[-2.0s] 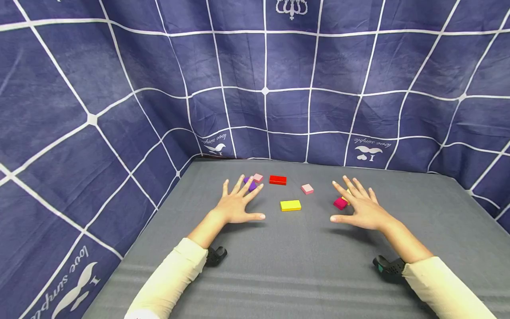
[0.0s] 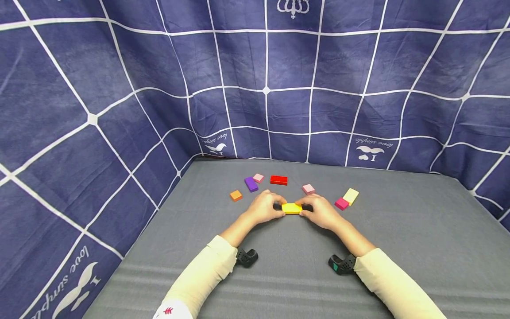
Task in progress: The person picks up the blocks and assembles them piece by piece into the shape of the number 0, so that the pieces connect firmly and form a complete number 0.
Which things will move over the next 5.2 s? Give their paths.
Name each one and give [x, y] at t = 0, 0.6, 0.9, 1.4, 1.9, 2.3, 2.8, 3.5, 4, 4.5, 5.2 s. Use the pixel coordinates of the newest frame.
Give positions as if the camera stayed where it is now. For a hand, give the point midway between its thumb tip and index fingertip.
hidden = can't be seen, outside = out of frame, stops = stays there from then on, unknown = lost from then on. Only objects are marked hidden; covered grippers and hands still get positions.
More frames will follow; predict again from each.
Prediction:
bright yellow rectangular block: [292, 208] [294, 228] [296, 239] [295, 248] stops
magenta square block: [342, 204] [342, 204] [342, 204] [342, 204] [342, 204] [342, 204] [342, 204] [341, 204] [335, 210] [326, 220] [315, 235]
left hand: [283, 212] [284, 232] [285, 244] [284, 252] stops
right hand: [296, 211] [299, 234] [300, 245] [300, 254] [301, 253] [300, 253] [328, 222] [341, 208] [335, 213] [325, 226] [313, 242]

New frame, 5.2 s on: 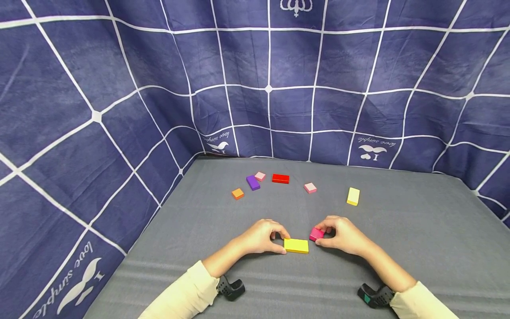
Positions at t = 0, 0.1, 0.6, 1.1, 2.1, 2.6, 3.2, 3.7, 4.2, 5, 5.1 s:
orange square block: [237, 193] [237, 193] [237, 193] [237, 193] [237, 193] [237, 193] [237, 193] [237, 193] [237, 192] [245, 198] [247, 199]
left hand: [285, 251] [285, 251] [286, 251] [285, 250] [286, 250] [285, 250] [284, 246] [245, 197] [237, 195] [244, 200] [246, 202]
right hand: [315, 241] [314, 243] [312, 245] [312, 245] [311, 245] [304, 246] stops

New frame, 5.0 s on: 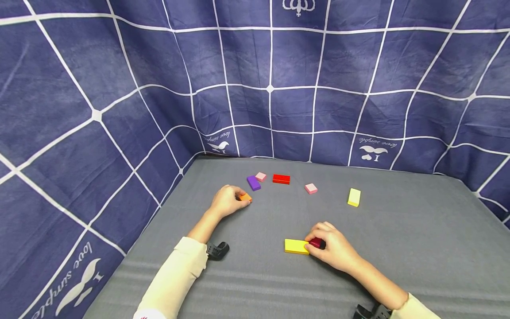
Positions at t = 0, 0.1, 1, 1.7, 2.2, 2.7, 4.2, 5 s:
orange square block: [245, 198] [248, 199] [268, 217] [278, 232] [278, 234] [278, 235] stops
left hand: [244, 201] [247, 202] [267, 222] [278, 238] [278, 241] [278, 242] [286, 245] [285, 245]
right hand: [305, 248] [305, 249] [305, 248] [304, 248] [305, 249] [305, 249] [306, 247] [347, 202]

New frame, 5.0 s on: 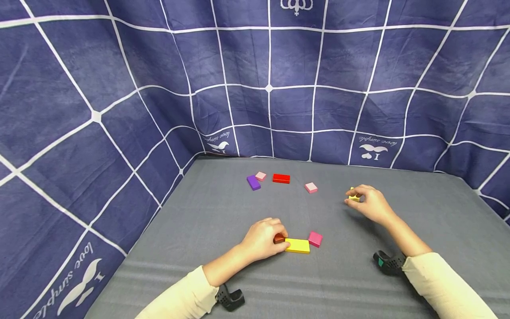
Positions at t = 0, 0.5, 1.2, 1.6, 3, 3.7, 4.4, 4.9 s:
pale yellow rectangular block: [354, 196] [354, 196] [354, 196] [353, 197] [320, 214] [314, 219] stops
right hand: [347, 201] [357, 197] [357, 199] [356, 199] [321, 219] [315, 225] stops

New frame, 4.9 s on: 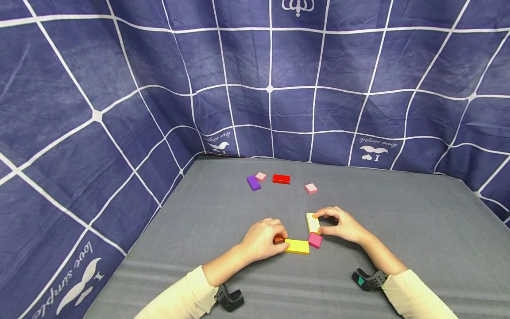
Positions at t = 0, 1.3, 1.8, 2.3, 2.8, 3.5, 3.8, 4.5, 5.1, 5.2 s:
purple rectangular block: [253, 183] [253, 183] [253, 183] [253, 183] [253, 183] [254, 182] [254, 183] [268, 193] [278, 205] [279, 208]
left hand: [285, 246] [284, 246] [284, 241] [264, 205] [253, 187] [250, 185] [250, 185] [263, 194] [273, 209] [274, 211]
right hand: [315, 226] [314, 238] stops

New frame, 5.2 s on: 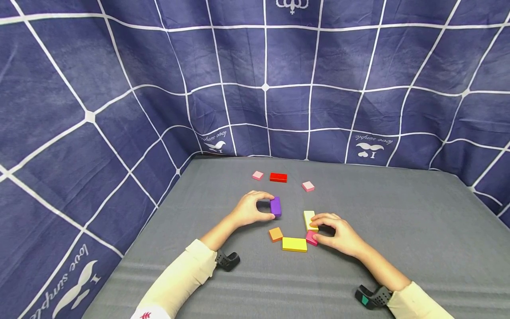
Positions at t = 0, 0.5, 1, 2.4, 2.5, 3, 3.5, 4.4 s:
purple rectangular block: [276, 206] [275, 214] stops
left hand: [271, 210] [271, 217] [270, 220] [269, 219] [272, 220] [275, 227] stops

